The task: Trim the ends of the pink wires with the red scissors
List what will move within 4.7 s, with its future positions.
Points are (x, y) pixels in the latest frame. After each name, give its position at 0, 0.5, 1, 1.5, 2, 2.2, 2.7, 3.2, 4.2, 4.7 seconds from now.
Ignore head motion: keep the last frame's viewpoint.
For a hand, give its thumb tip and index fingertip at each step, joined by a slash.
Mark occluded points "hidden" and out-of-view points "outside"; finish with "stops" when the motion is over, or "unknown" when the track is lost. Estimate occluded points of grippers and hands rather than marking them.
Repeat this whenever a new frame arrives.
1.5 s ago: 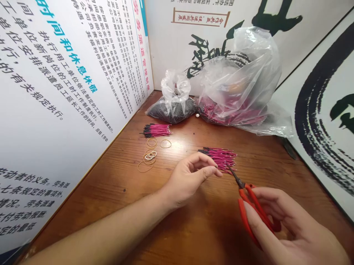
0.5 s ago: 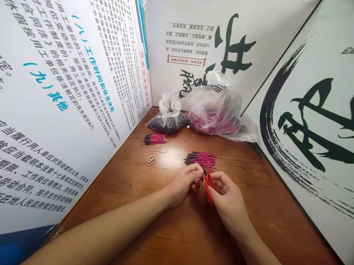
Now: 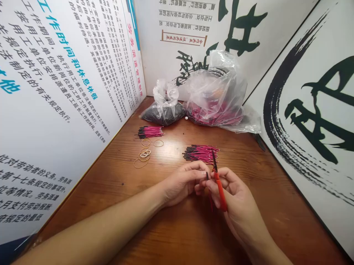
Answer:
red-handled scissors: (219, 184) (222, 182) (222, 182) (229, 179) (223, 182) stops
pink wire with black tip: (209, 187) (210, 186) (211, 181) (196, 160) (193, 158) stops
left hand: (212, 175)/(207, 178) (212, 175)/(206, 179) (215, 175)/(207, 177) (203, 162)/(199, 162) (198, 158)/(197, 160) stops
right hand: (207, 181)/(211, 182) (209, 181)/(211, 181) (210, 179)/(215, 181) (221, 183)/(224, 177) (220, 190)/(220, 181) (218, 189)/(218, 181) (219, 188)/(218, 179) (221, 185)/(219, 182) stops

